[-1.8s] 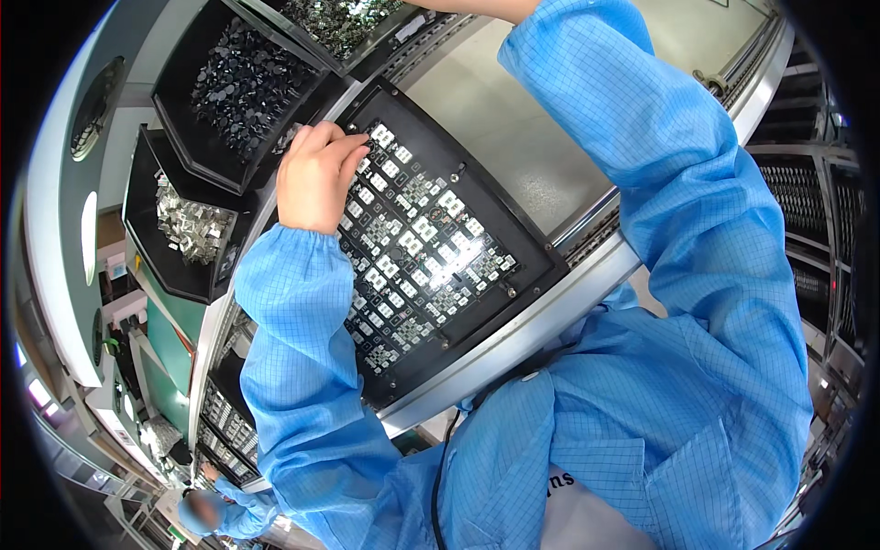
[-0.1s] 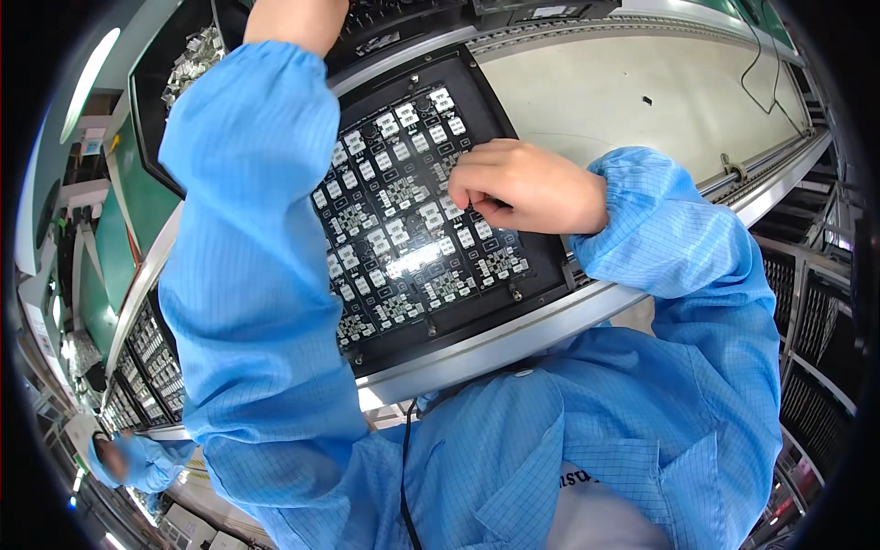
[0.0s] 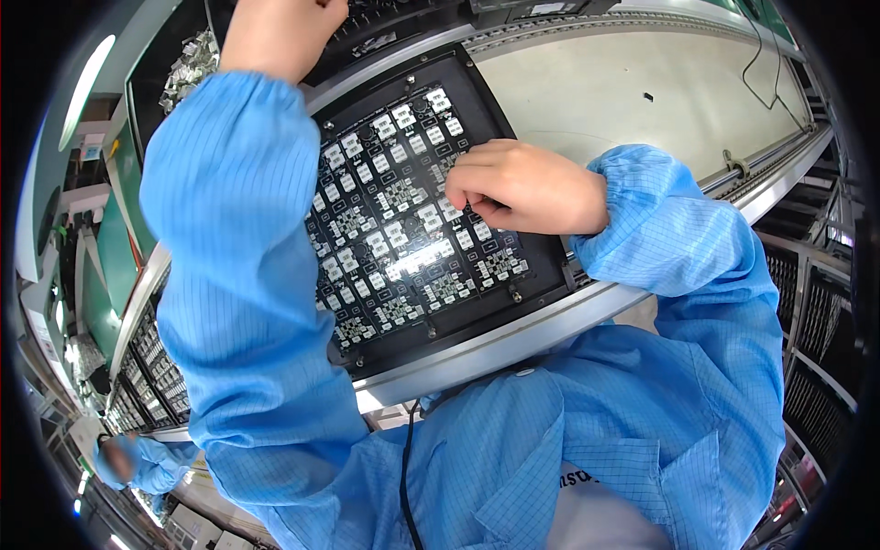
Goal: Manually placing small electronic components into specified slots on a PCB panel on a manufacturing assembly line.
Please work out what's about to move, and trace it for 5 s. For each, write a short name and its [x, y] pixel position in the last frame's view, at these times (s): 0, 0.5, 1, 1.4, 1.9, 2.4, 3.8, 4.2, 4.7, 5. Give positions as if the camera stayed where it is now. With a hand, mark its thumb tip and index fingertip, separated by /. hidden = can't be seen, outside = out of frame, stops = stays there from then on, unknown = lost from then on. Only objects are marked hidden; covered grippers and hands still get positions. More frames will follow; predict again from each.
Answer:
black carrier tray with PCB panel: [401, 220] [401, 220] [401, 220] [401, 220] [401, 220] [385, 216] [522, 173] [533, 173] [553, 164] [553, 164]
bunch of metal coil springs: hidden hidden hidden hidden hidden hidden [158, 53] [270, 211] [418, 276] [416, 275]
left hand: outside [469, 189]/[493, 126] [471, 181]/[512, 135] [472, 180]/[514, 135] [470, 185]/[498, 147] [261, 90]/[290, 39] [148, 42]/[155, 37] [258, 163]/[276, 143] [431, 233]/[457, 240] [433, 251]/[460, 256]
right hand: [486, 205]/[472, 195] [517, 128]/[507, 119] [522, 139]/[509, 120] [522, 139]/[509, 120] [521, 144]/[505, 128] [506, 190]/[471, 163] [666, 137]/[646, 129] [662, 135]/[650, 134] [483, 249]/[427, 223] [465, 271]/[433, 257]

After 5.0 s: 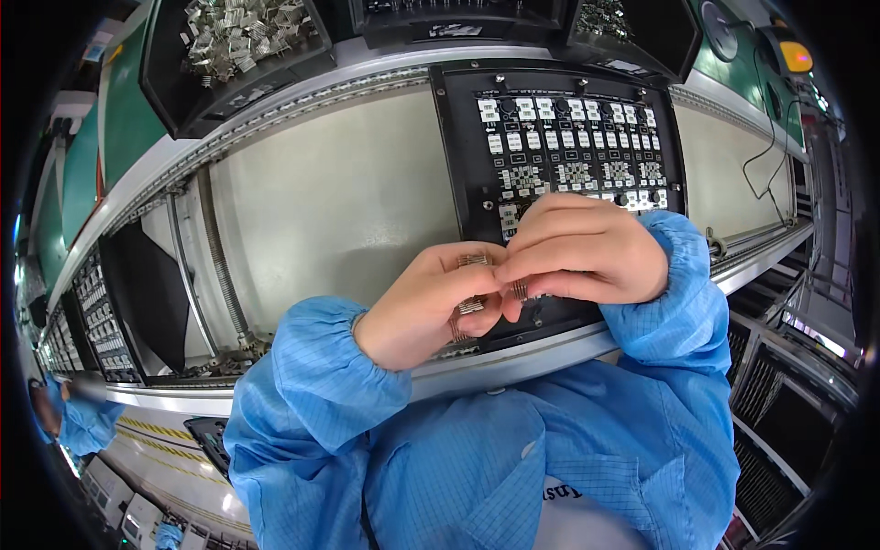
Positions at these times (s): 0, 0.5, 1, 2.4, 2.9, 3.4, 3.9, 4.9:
bunch of metal coil springs: [472, 291] [398, 233] [441, 242] hidden [415, 250] [411, 251] [429, 259] [395, 254]
square metal coil spring: [520, 290] [590, 182] [593, 159] [473, 117] [451, 113] [447, 121] stops
square metal coil spring: hidden [422, 207] [469, 222] hidden [445, 225] [452, 232] [506, 188] [487, 223]
left hand: [502, 269]/[524, 278] [401, 204]/[415, 197] [443, 218]/[455, 212] unknown
right hand: [534, 297]/[512, 277] [568, 216]/[600, 204] [578, 179]/[575, 135] [487, 126]/[460, 98] [470, 126]/[447, 101] [474, 248]/[468, 230] [505, 214]/[501, 171] [511, 236]/[479, 207]

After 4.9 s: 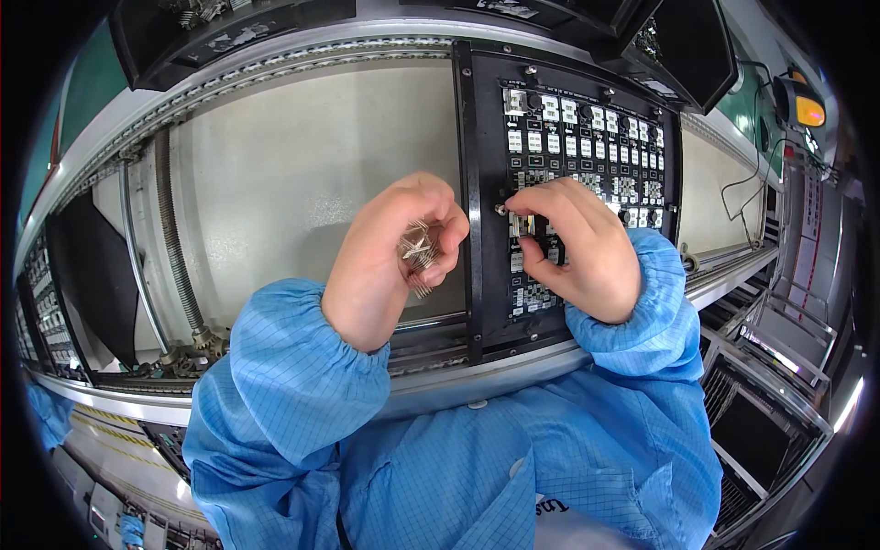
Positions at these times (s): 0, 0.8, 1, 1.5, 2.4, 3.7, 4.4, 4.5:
bunch of metal coil springs: [417, 252] [428, 235] [397, 221] [397, 220] [407, 254] [412, 246] [394, 230] [412, 225]
square metal coil spring: [523, 224] [538, 239] [509, 227] [495, 229] [471, 232] [469, 225] stops
square metal coil spring: hidden hidden hidden hidden hidden [554, 234] [554, 94] [566, 99]
left hand: [432, 183]/[430, 220] [478, 226]/[486, 226] [434, 183]/[440, 222] [436, 183]/[442, 220] [414, 176]/[423, 214] [398, 158]/[430, 165] [393, 169]/[423, 158] [412, 163]/[439, 156]
right hand: [539, 240]/[517, 204] [531, 269]/[548, 226] [517, 244]/[503, 188] [508, 245]/[480, 191] [483, 246]/[463, 212] [547, 265]/[560, 230] [562, 108]/[549, 81] [566, 112]/[554, 85]

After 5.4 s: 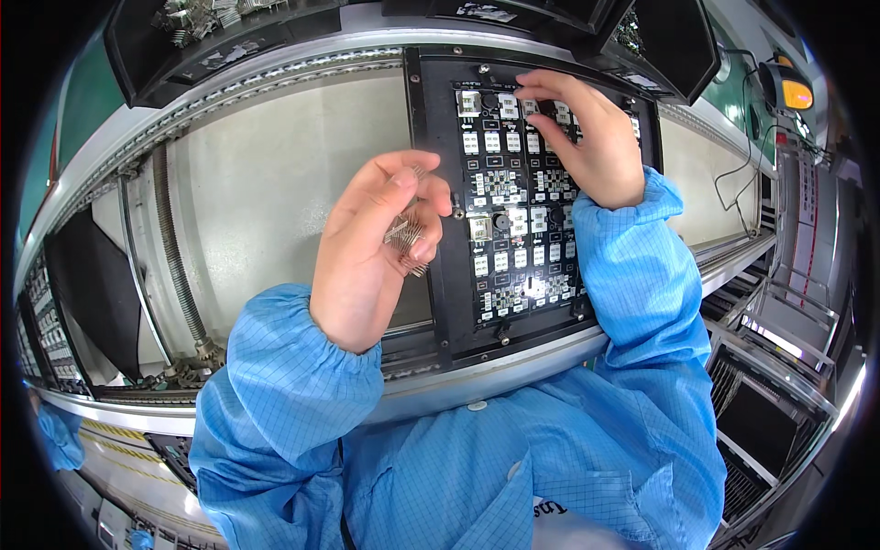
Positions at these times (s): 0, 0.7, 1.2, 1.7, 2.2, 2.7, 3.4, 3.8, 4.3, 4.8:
bunch of metal coil springs: [406, 238] [456, 243] [482, 241] [467, 207] [493, 191] [484, 195] [500, 195] [500, 195] [491, 197] [535, 216]
square metal coil spring: [529, 107] [544, 107] [559, 111] stops
square metal coil spring: hidden [486, 184] [561, 234] [632, 186] [589, 216] [553, 228] [548, 231] [538, 233] [522, 233] hidden
left hand: [402, 172]/[432, 161] [467, 181]/[496, 169] [557, 228]/[557, 204] [460, 160]/[487, 141] [454, 172]/[470, 125] [441, 180]/[454, 126] [458, 178]/[475, 127] [458, 180]/[471, 128] [443, 180]/[462, 128] [498, 214]/[527, 146]
right hand: [538, 118]/[526, 77] [554, 132]/[544, 97] [561, 225]/[567, 208] [631, 189]/[629, 172] [589, 228]/[581, 209] [558, 240]/[546, 211] [556, 243]/[542, 211] [544, 246]/[532, 216] [533, 247]/[522, 213] [550, 265]/[554, 198]

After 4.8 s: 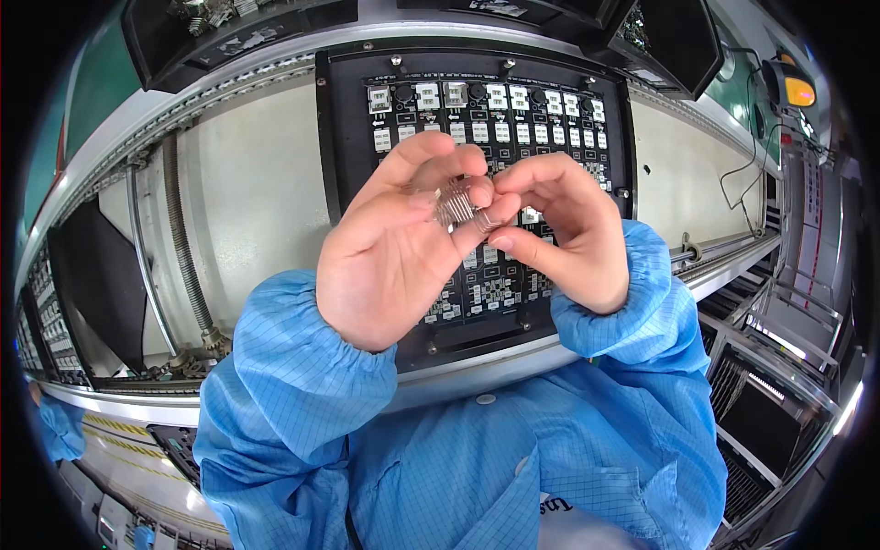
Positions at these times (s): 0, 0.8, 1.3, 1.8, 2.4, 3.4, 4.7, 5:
bunch of metal coil springs: [455, 203] [464, 235] [405, 196] [392, 191] hidden [388, 194] [400, 192] [402, 183]
square metal coil spring: [487, 219] [526, 183] [520, 91] [491, 98] [483, 100] [453, 100] [417, 99] [417, 99]
square metal coil spring: hidden hidden hidden hidden hidden hidden [423, 176] [438, 154]
left hand: [414, 203]/[445, 132] [461, 245]/[511, 176] [393, 147]/[426, 129] [370, 131]/[423, 146] unknown
right hand: [493, 256]/[494, 185] [534, 195]/[518, 162] [531, 109]/[509, 82] [500, 110]/[484, 61] [494, 110]/[476, 63] [467, 109]/[453, 68] [463, 139]/[450, 82] [444, 189]/[439, 130]

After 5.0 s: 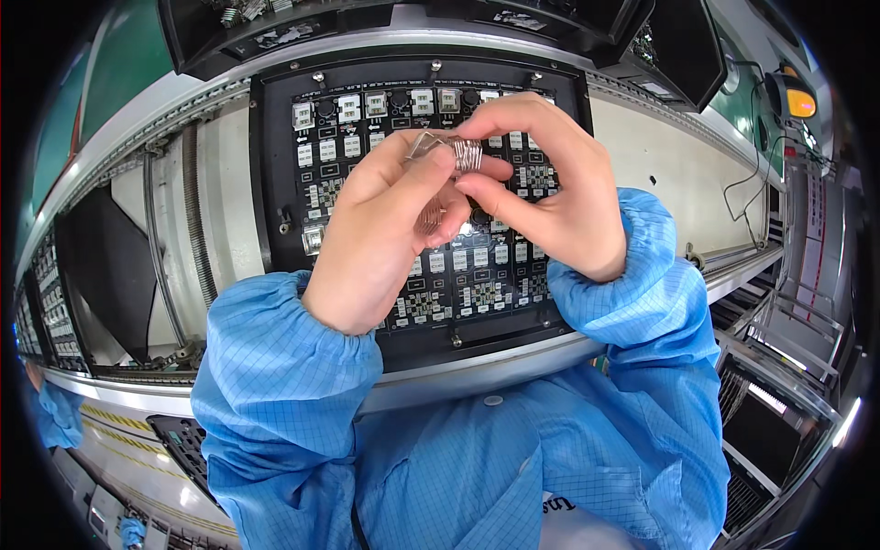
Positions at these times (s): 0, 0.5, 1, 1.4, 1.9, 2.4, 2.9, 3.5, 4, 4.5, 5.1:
black carrier tray with PCB panel: [413, 203] [413, 203] [413, 203] [413, 203] [413, 203] [406, 212] [501, 204] [487, 202] stops
bunch of metal coil springs: [430, 179] [436, 161] [417, 168] [418, 155] [405, 155] [207, 140] [313, 125] [288, 139] [309, 135] [358, 148] [465, 210]
square metal coil spring: [466, 154] [485, 156] [490, 175] [499, 180] [498, 171] [535, 154] [572, 205] [534, 216] [533, 218] [534, 217] hidden
square metal coil spring: hidden hidden hidden hidden hidden hidden hidden [291, 100] [314, 99] [372, 114] [531, 218]
left hand: [446, 148]/[468, 145] [443, 148]/[458, 127] [461, 159]/[461, 137] [468, 156]/[465, 151] [457, 158]/[442, 175] [196, 111]/[206, 131] [299, 94]/[317, 111] [272, 99]/[297, 122] [290, 94]/[318, 122] [343, 107]/[380, 143] [510, 200]/[519, 219]
right hand: [469, 187]/[469, 132] [488, 187]/[488, 122] [509, 187]/[475, 125] [519, 193]/[477, 131] [510, 183]/[476, 132] [545, 181]/[535, 160] [581, 216]/[562, 193] [549, 228]/[528, 200] [546, 229]/[527, 202] [549, 229]/[532, 196] [538, 234]/[523, 197]

